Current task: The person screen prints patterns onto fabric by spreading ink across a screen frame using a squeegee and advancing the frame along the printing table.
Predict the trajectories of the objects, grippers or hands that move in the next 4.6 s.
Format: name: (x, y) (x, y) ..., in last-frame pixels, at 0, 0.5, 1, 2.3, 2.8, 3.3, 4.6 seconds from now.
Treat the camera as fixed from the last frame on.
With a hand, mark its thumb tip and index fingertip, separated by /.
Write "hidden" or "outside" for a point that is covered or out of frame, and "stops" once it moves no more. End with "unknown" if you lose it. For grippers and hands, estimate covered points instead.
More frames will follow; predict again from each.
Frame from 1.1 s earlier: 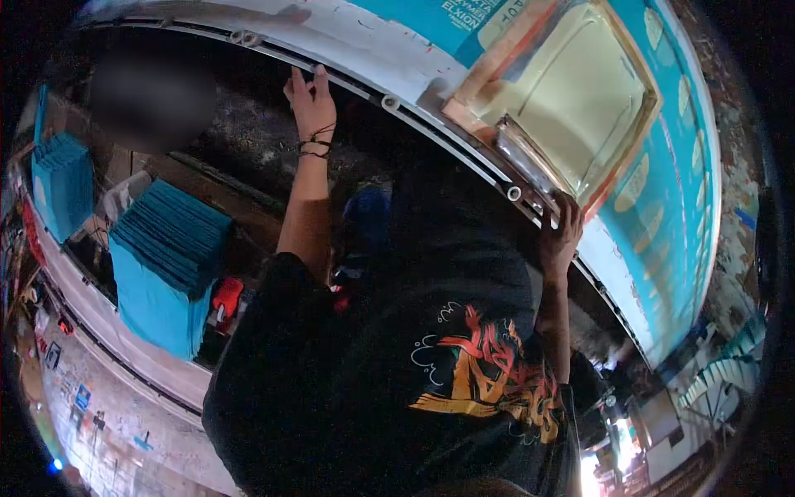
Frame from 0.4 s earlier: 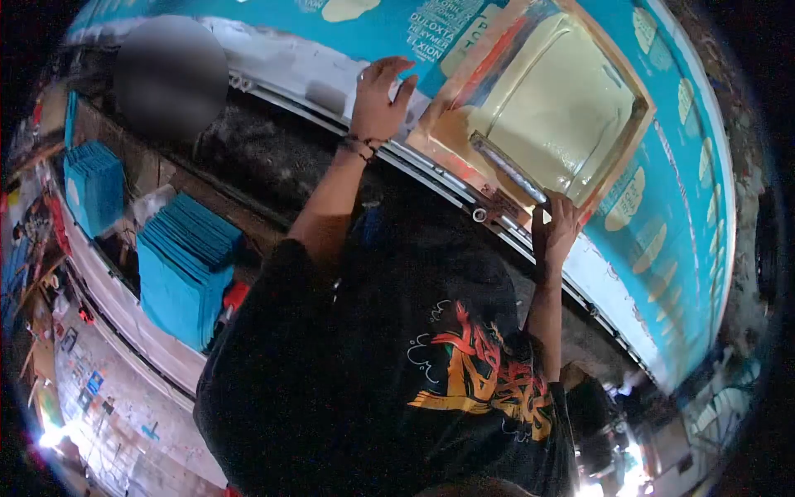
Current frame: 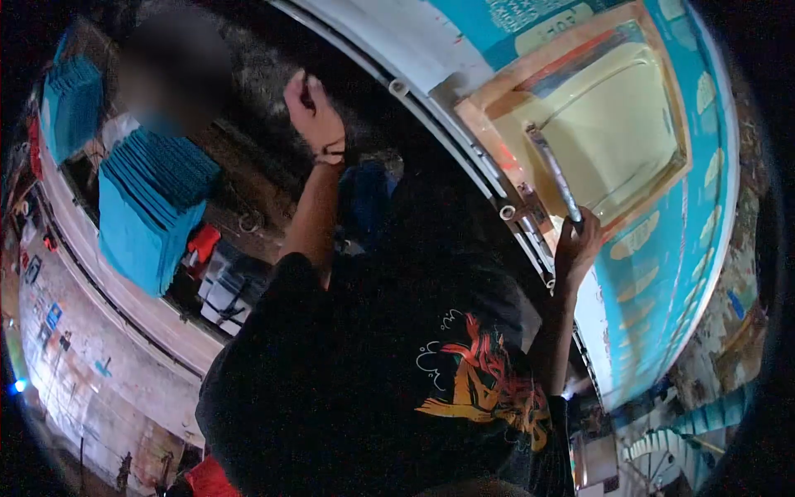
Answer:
wooden screen printing frame: (581, 127) (581, 127) (581, 127) (581, 127) (610, 122) (630, 145) (661, 255)
squeegee with silver handle: (554, 174) (547, 177) (553, 178) (593, 228) (659, 186) (665, 238) (639, 269)
left hand: (314, 80)/(307, 73) (386, 209)/(395, 191) (433, 149)/(431, 142) (601, 197)/(589, 176) (595, 78)/(593, 34) (632, 119)/(649, 82) (636, 271)/(640, 245)
right hand: (571, 217)/(578, 208) (562, 222)/(572, 213) (569, 222)/(582, 213) (596, 260)/(610, 250) (657, 223)/(671, 207) (661, 265)/(663, 248) (631, 281)/(646, 279)

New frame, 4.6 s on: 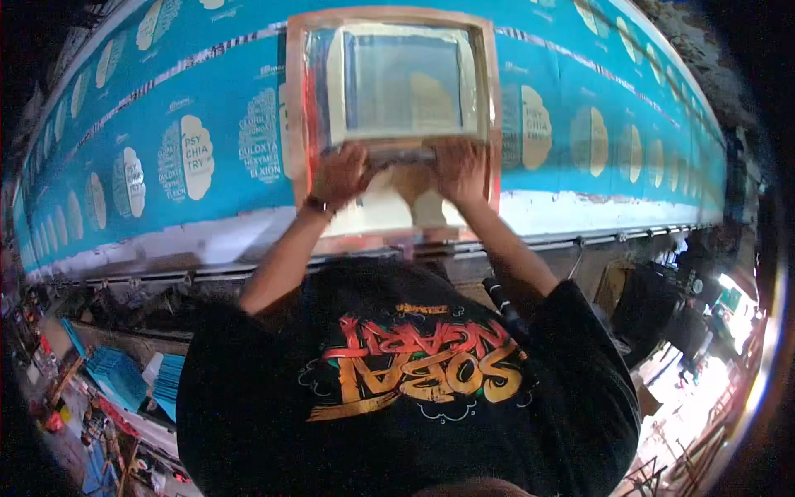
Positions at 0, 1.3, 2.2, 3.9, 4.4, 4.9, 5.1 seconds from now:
wooden screen printing frame: (393, 122) (430, 113) (523, 121) (559, 124) (583, 142) stops
squeegee with silver handle: (401, 155) (509, 117) (531, 68) (609, 136) (623, 160) (602, 84) (594, 168)
left hand: (379, 169)/(362, 153) (320, 147)/(319, 131) (523, 69)/(507, 39) (498, 144)/(502, 125) (557, 164)/(549, 142) (598, 88)/(582, 73) (589, 174)/(579, 157)
right hand: (433, 162)/(436, 142) (524, 130)/(516, 120) (551, 86)/(553, 76) (617, 151)/(609, 147) (628, 172)/(625, 166) (614, 98)/(612, 88) (603, 175)/(605, 160)

